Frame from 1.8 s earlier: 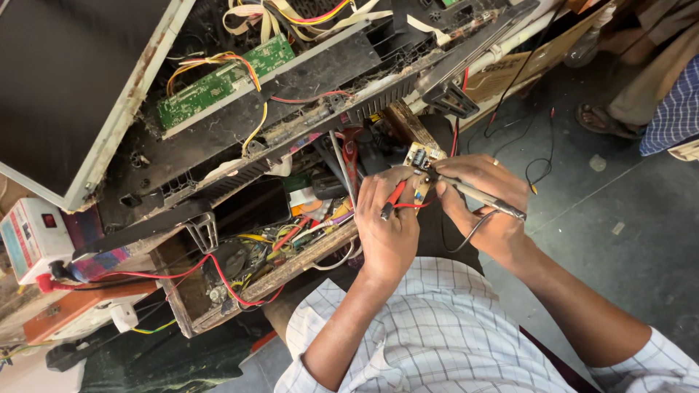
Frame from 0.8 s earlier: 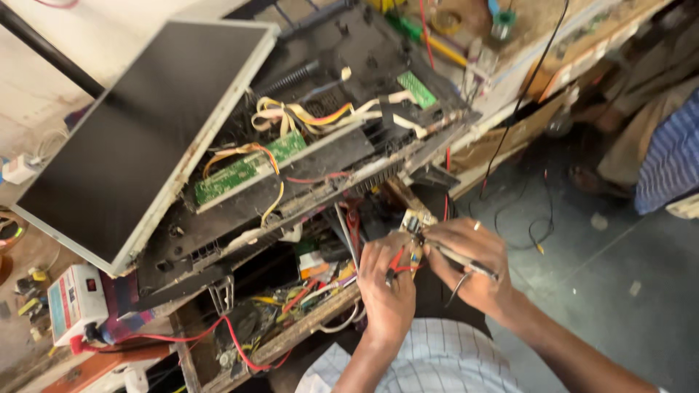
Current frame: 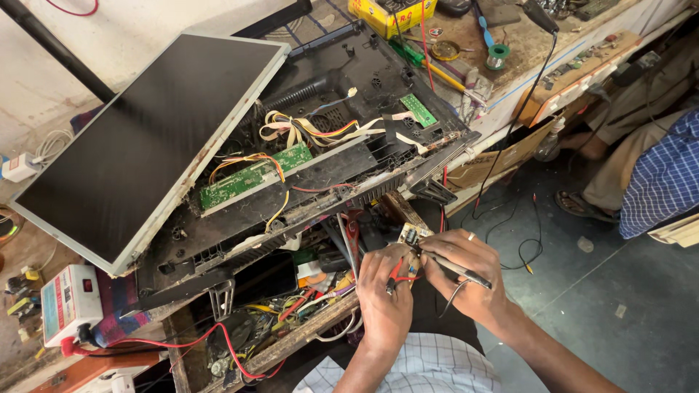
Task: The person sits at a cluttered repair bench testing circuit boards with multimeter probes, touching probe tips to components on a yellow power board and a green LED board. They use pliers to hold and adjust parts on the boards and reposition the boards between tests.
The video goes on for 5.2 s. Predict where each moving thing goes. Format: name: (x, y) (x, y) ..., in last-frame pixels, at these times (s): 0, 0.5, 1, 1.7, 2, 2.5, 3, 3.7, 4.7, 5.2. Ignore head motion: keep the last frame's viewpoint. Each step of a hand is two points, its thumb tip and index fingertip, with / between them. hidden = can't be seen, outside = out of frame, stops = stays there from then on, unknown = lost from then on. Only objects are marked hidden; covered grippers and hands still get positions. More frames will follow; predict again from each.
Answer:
left hand: (400, 277)/(404, 252) (405, 265)/(404, 257) (402, 260)/(399, 250) (403, 268)/(399, 256) (404, 268)/(405, 249) (406, 269)/(408, 246) (403, 274)/(406, 246) (401, 276)/(404, 246) (399, 260)/(398, 249) (405, 256)/(400, 248)

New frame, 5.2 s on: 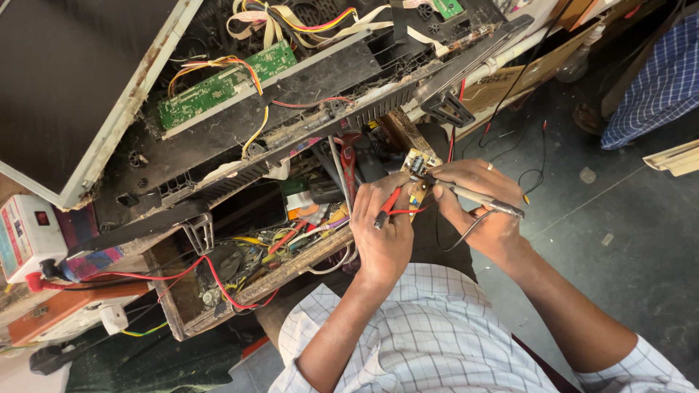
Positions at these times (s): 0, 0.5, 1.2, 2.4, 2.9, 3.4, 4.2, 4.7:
grey multimeter probe with black lead: (479, 198) (476, 199) (465, 200) (475, 204) (468, 206) (484, 206) (450, 202) (450, 201)

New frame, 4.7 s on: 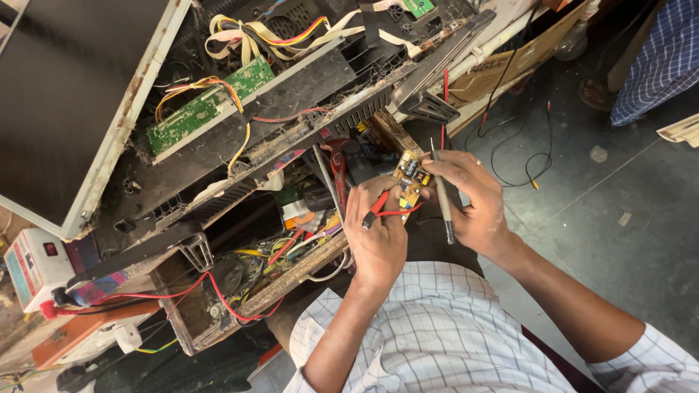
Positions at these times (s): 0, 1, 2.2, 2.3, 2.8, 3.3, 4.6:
yellow power circuit board: (407, 187) (411, 180) (412, 182) (413, 182) (412, 182) (411, 183) (427, 178)
red multimeter probe: (377, 206) (387, 208) (389, 207) (388, 207) (387, 209) (388, 210) (392, 178)
grey multimeter probe with black lead: (442, 198) (478, 207) (472, 230) (472, 231) (476, 228) (477, 228) (460, 190)
left hand: (395, 191)/(392, 187) (393, 195)/(392, 183) (398, 192)/(398, 184) (399, 190)/(397, 183) (400, 191)/(398, 185) (397, 193)/(397, 186) (418, 168)/(416, 165)
right hand: (422, 191)/(427, 163) (444, 195)/(434, 184) (436, 207)/(433, 195) (437, 209)/(433, 196) (437, 207)/(435, 194) (436, 209)/(434, 196) (433, 191)/(451, 157)

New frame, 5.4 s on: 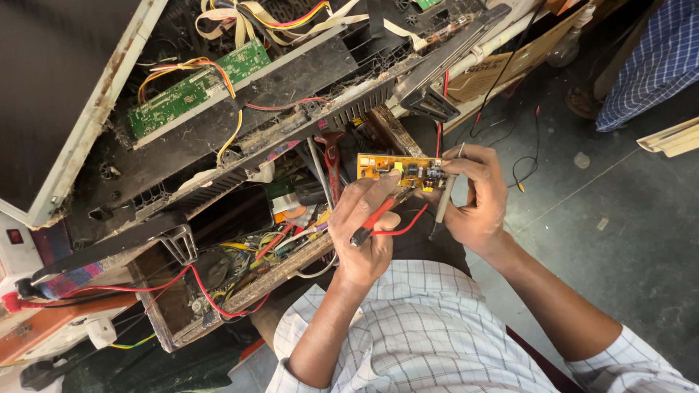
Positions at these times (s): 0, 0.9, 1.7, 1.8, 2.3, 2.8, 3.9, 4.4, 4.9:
yellow power circuit board: (402, 174) (392, 179) (387, 182) (388, 182) (388, 179) (388, 178) (387, 179) (388, 177) (389, 173)
red multimeter probe: (376, 217) (385, 236) (393, 246) (393, 246) (392, 244) (395, 241) (397, 242) (396, 238) (398, 232)
grey multimeter probe with black lead: (446, 198) (437, 207) (436, 212) (442, 215) (479, 213) (498, 209) (488, 196) (488, 191) (491, 183)
left hand: (404, 212)/(391, 174) (406, 208)/(396, 201) (417, 221)/(408, 212) (416, 220)/(407, 212) (414, 220)/(405, 213) (418, 225)/(406, 217) (421, 222)/(410, 212) (415, 222)/(409, 210) (409, 229)/(415, 207)
right hand: (419, 189)/(448, 163) (407, 206)/(435, 172) (411, 209)/(429, 173) (414, 209)/(431, 171) (443, 198)/(449, 172) (450, 194)/(452, 177) (442, 199)/(438, 185) (444, 196)/(435, 180) (445, 189)/(436, 177)

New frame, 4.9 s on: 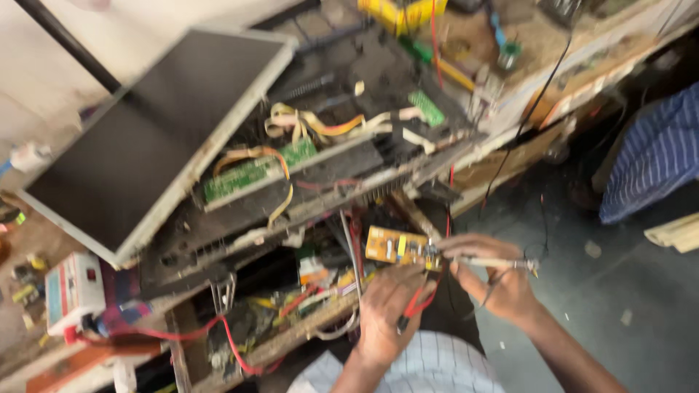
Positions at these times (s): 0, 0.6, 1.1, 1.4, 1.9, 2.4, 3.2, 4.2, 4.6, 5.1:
grey multimeter probe with black lead: (495, 262) (493, 264) (495, 263) (495, 263) (495, 264) (496, 265) (494, 265) (480, 259) (489, 265) (490, 301)
right hand: (454, 266)/(445, 254) (452, 270)/(447, 256) (452, 269)/(447, 256) (452, 269)/(446, 255) (451, 269)/(446, 256) (452, 270)/(447, 256) (452, 269)/(445, 257) (446, 264)/(439, 250) (448, 266)/(443, 254) (447, 288)/(446, 276)

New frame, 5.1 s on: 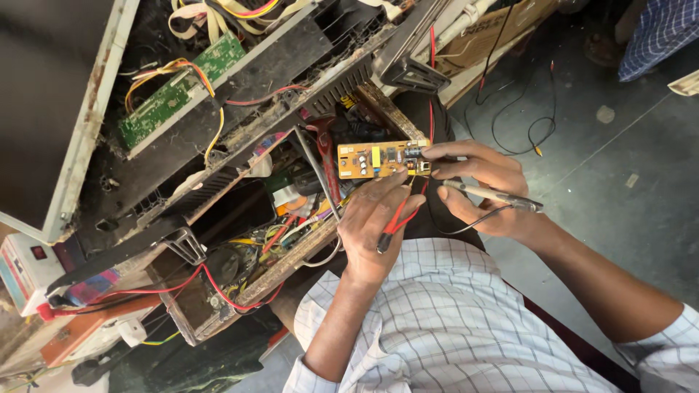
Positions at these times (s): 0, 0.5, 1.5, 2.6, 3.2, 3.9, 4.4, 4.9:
red multimeter probe: (393, 222) (398, 221) (408, 212) (414, 216) (415, 219) (412, 219) (411, 220) (394, 228)
grey multimeter probe with black lead: (491, 194) (482, 195) (476, 188) (487, 187) (489, 188) (486, 188) (480, 164) (471, 162)
left hand: (421, 202)/(406, 188) (424, 202)/(408, 180) (409, 194)/(408, 171) (415, 196)/(415, 173) (424, 195)/(417, 173) (421, 194)/(414, 173) (427, 191)/(414, 175) (416, 202)/(399, 183)
right hand: (442, 188)/(440, 176) (435, 192)/(434, 175) (437, 187)/(430, 171) (442, 186)/(437, 170) (441, 185)/(438, 169) (438, 185)/(435, 169) (438, 170)/(443, 132) (428, 173)/(433, 138)

